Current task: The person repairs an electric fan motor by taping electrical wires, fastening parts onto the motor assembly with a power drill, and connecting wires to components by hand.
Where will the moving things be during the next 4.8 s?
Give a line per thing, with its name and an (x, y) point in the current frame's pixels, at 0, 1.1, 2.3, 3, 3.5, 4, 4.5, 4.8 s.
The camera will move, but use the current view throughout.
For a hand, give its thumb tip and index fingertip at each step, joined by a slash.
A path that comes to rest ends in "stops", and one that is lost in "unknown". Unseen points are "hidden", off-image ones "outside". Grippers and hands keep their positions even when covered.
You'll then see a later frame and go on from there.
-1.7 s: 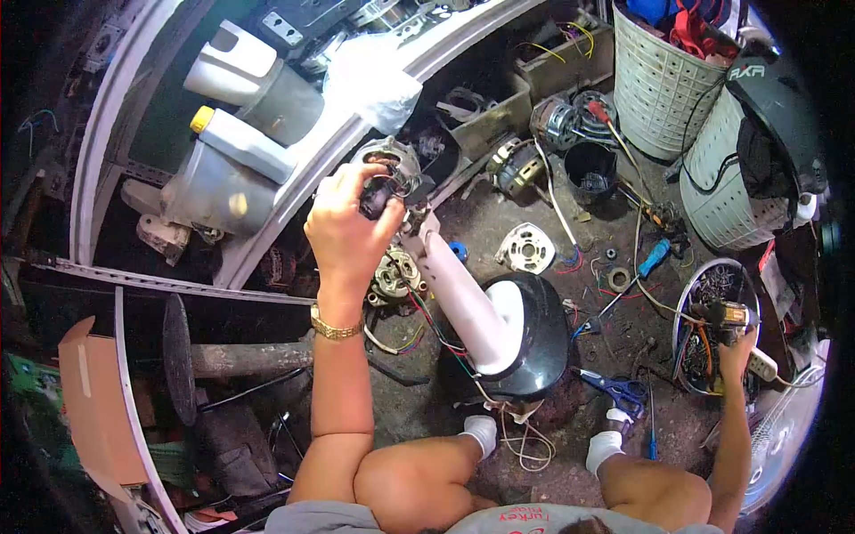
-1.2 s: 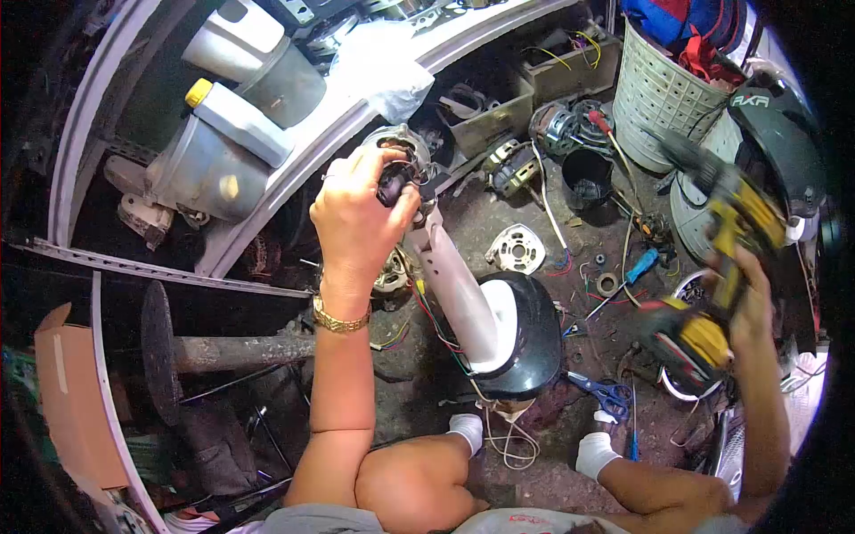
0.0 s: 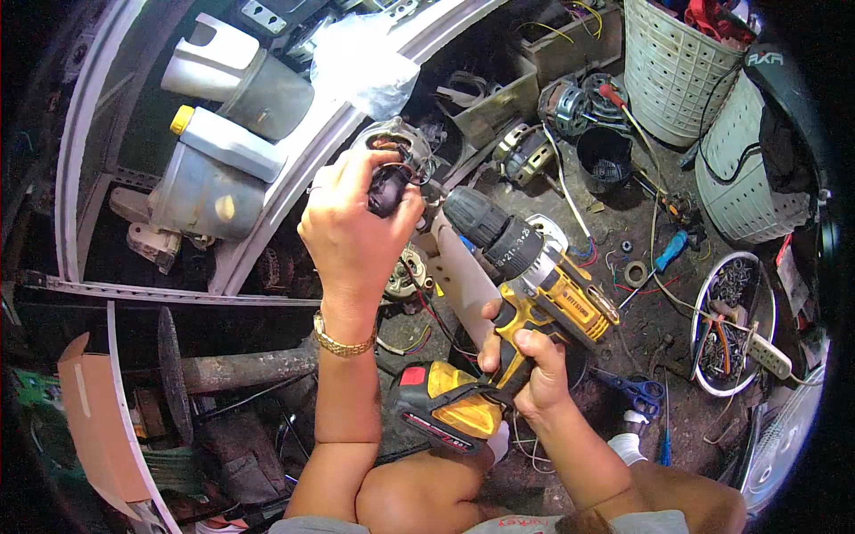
yellow and black cordless drill: (528, 304) (540, 280) (509, 297) (505, 306) (534, 305) (726, 295) (736, 339) (736, 339)
stand fan with exposed motor and black base: (438, 230) (434, 229) (427, 234) (429, 240) (426, 241) (424, 245) (434, 241) (431, 242)
left hand: (406, 188)/(389, 161) (400, 191)/(385, 167) (401, 193)/(385, 170) (397, 201)/(384, 175) (386, 211)/(379, 171) (404, 200)/(385, 163) (400, 208)/(390, 172) (398, 214)/(390, 176)
right hand: (519, 336)/(503, 295) (547, 306)/(515, 283) (508, 322)/(481, 310) (495, 332)/(484, 290) (518, 342)/(496, 318) (719, 310)/(749, 274) (688, 275)/(709, 251) (422, 212)/(428, 176)

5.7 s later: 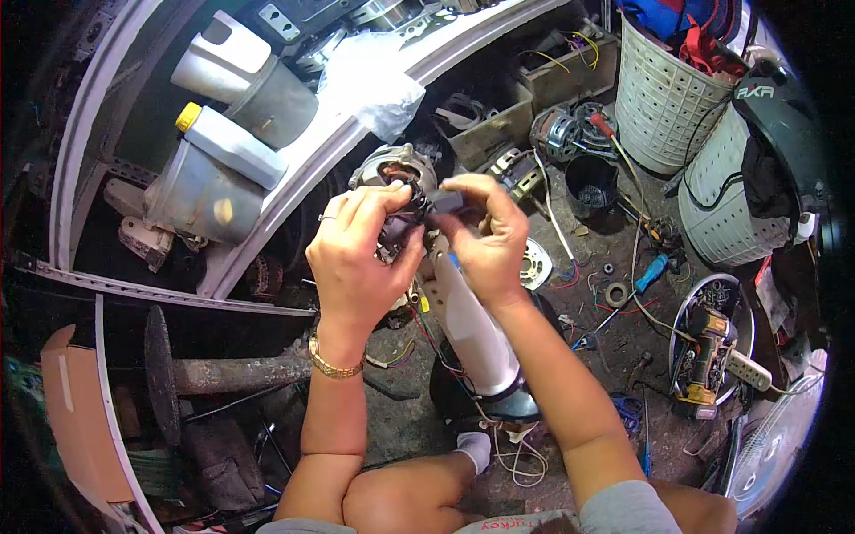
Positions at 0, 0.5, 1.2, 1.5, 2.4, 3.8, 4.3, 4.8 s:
yellow and black cordless drill: (709, 352) (709, 352) (708, 331) (713, 322) (487, 300) (483, 293) (597, 315) (735, 330)
stand fan with exposed motor and black base: (430, 256) (465, 254) (439, 263) (444, 251) (433, 243) (437, 241) (450, 227) (442, 267)
left hand: (411, 228)/(403, 196) (426, 225)/(434, 157) (415, 202)/(417, 160) (419, 199)/(423, 149) (411, 170)/(386, 153) (418, 176)/(398, 157) (421, 172)/(398, 143) (422, 228)/(410, 165)
right hand: (434, 221)/(447, 188) (449, 201)/(448, 169) (699, 347)/(723, 332) (705, 326)/(739, 331) (503, 311)/(462, 288) (498, 305)/(459, 300) (601, 342)/(576, 318) (727, 347)/(752, 328)

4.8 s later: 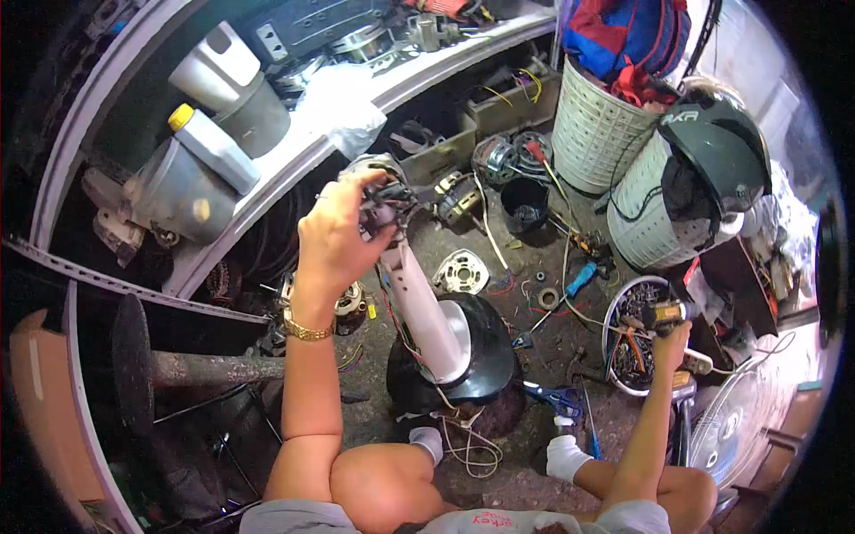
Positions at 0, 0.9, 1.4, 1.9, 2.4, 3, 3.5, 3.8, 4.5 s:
yellow and black cordless drill: (667, 323) (647, 343) stops
stand fan with exposed motor and black base: (397, 256) (396, 272) (395, 278) (398, 284) (397, 270) (382, 268) (382, 266) stops
left hand: (381, 227)/(377, 176) (384, 251)/(380, 210) (387, 257)/(391, 221) (387, 266)/(390, 232) (367, 226)/(378, 213) (372, 205)/(365, 189) (356, 225)/(358, 208) (365, 219)/(367, 206) (343, 215)/(349, 199)
right hand: (661, 338)/(684, 319) (414, 255)/(426, 222) (407, 241)/(431, 239) (418, 269)/(433, 255) (400, 250)/(416, 205) (377, 248)/(390, 221) (408, 233)/(399, 210) (404, 230)/(392, 208) (403, 233)/(391, 214)

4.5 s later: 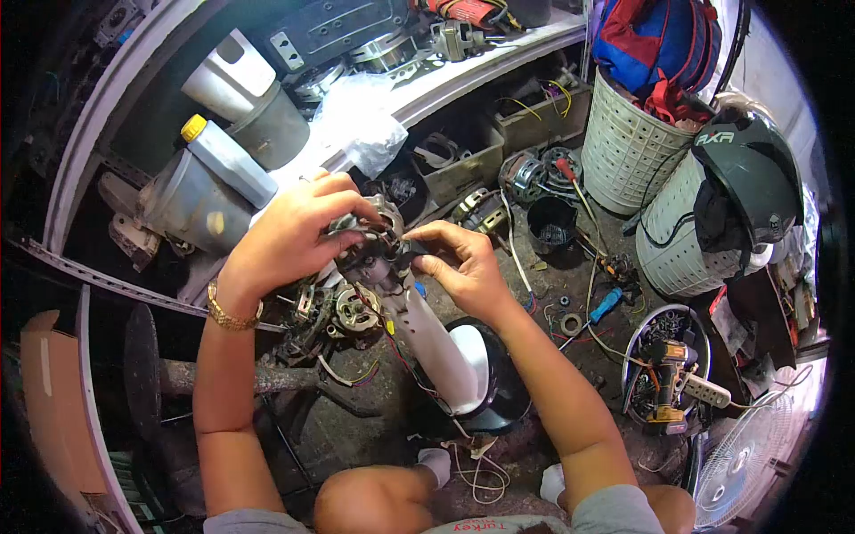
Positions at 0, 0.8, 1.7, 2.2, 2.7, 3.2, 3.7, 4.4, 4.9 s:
stand fan with exposed motor and black base: (398, 294) (390, 283) (392, 290) (390, 287) (392, 286) (388, 285) (399, 293) (397, 294) (419, 301)
left hand: (354, 245)/(361, 229) (377, 228)/(374, 217) (382, 246)/(372, 231) (339, 225)/(354, 203) (356, 214)/(365, 206) (337, 226)/(364, 211) (381, 249)/(380, 215) (375, 245)/(377, 214) (412, 279)/(387, 194)
right hand: (419, 263)/(407, 243) (401, 229)/(405, 244) (396, 235)/(391, 233) (387, 230)/(392, 226) (408, 223)/(401, 222) (403, 220)/(403, 217) (411, 271)/(429, 259) (410, 274)/(418, 267) (428, 341)/(459, 264)

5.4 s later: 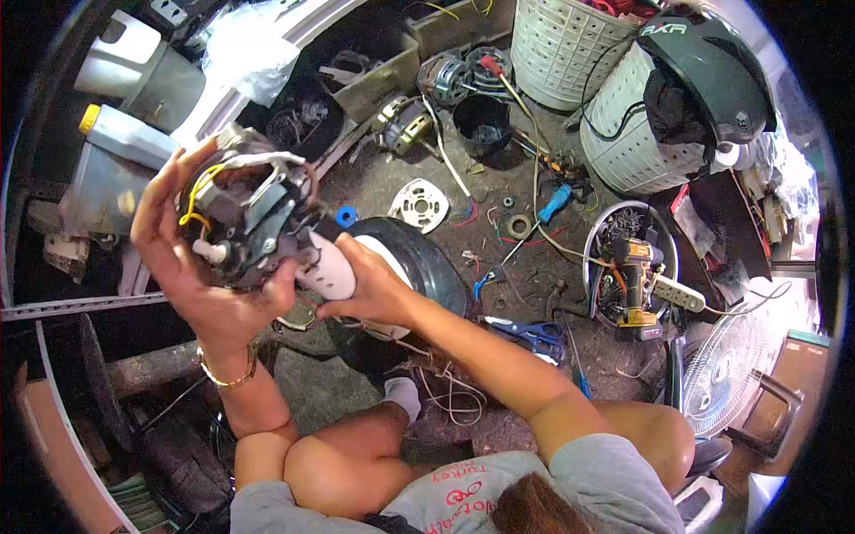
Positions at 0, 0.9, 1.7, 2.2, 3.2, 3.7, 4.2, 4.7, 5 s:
stand fan with exposed motor and black base: (314, 260) (241, 244) (297, 205) (348, 187) (343, 217) (342, 188) (301, 150) stops
round perforated motor end cover: (419, 206) (541, 193) (555, 196) stops
white plastic switch housing with cord: hidden (451, 333) (410, 376) (453, 365) (453, 365) (453, 365) (453, 365) (401, 344) (328, 312)
black rotary switch with colored wires: hidden hidden hidden hidden hidden (439, 276) (456, 276) (368, 277) (306, 224)
left hand: (296, 245)/(164, 161) (122, 233)/(86, 199) (233, 118)/(144, 72) (322, 174)/(174, 154) (361, 259)/(326, 271) (342, 192)/(295, 156) (373, 308)/(354, 290) (408, 321)/(364, 255) (315, 277)/(325, 271)
right hand: (324, 310)/(320, 240) (564, 216)/(559, 210) (421, 363)/(425, 347) (422, 305)/(413, 337) (373, 263)/(387, 235) (424, 284)/(426, 292) (453, 252)/(441, 244) (355, 287)/(355, 204) (315, 250)/(314, 167)

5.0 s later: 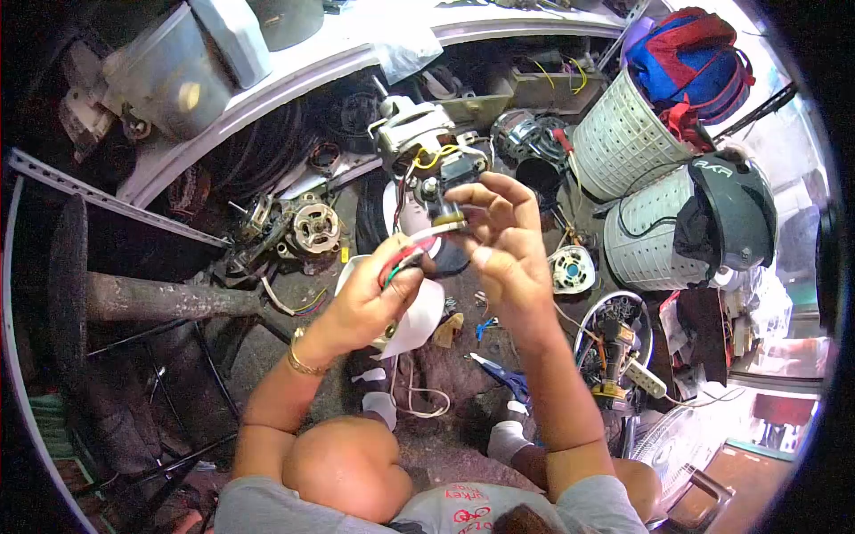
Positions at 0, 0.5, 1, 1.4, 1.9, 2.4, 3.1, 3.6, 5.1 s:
white plastic switch housing with cord: (398, 310) (386, 267) (397, 258) (410, 249) (410, 242) (407, 243) (410, 247) (415, 246) (420, 258)
black rotary switch with colored wires: (448, 219) (434, 178) (466, 186) (468, 169) (475, 162) (472, 158) (458, 170) stops
left hand: (420, 271)/(425, 270) (398, 201)/(410, 210) (414, 222)/(415, 181) (420, 161)/(418, 152) (423, 160)/(422, 155) (408, 165)/(423, 159) (413, 179)/(427, 167) (405, 183)/(432, 171) (435, 187)/(431, 174)
right hand: (480, 250)/(485, 173) (458, 191)/(437, 135) (465, 204)/(477, 177) (470, 188)/(479, 177) (472, 177)/(481, 168) (472, 183)/(471, 168) (469, 193)/(462, 176) (477, 204)/(464, 181) (467, 194)/(463, 154)

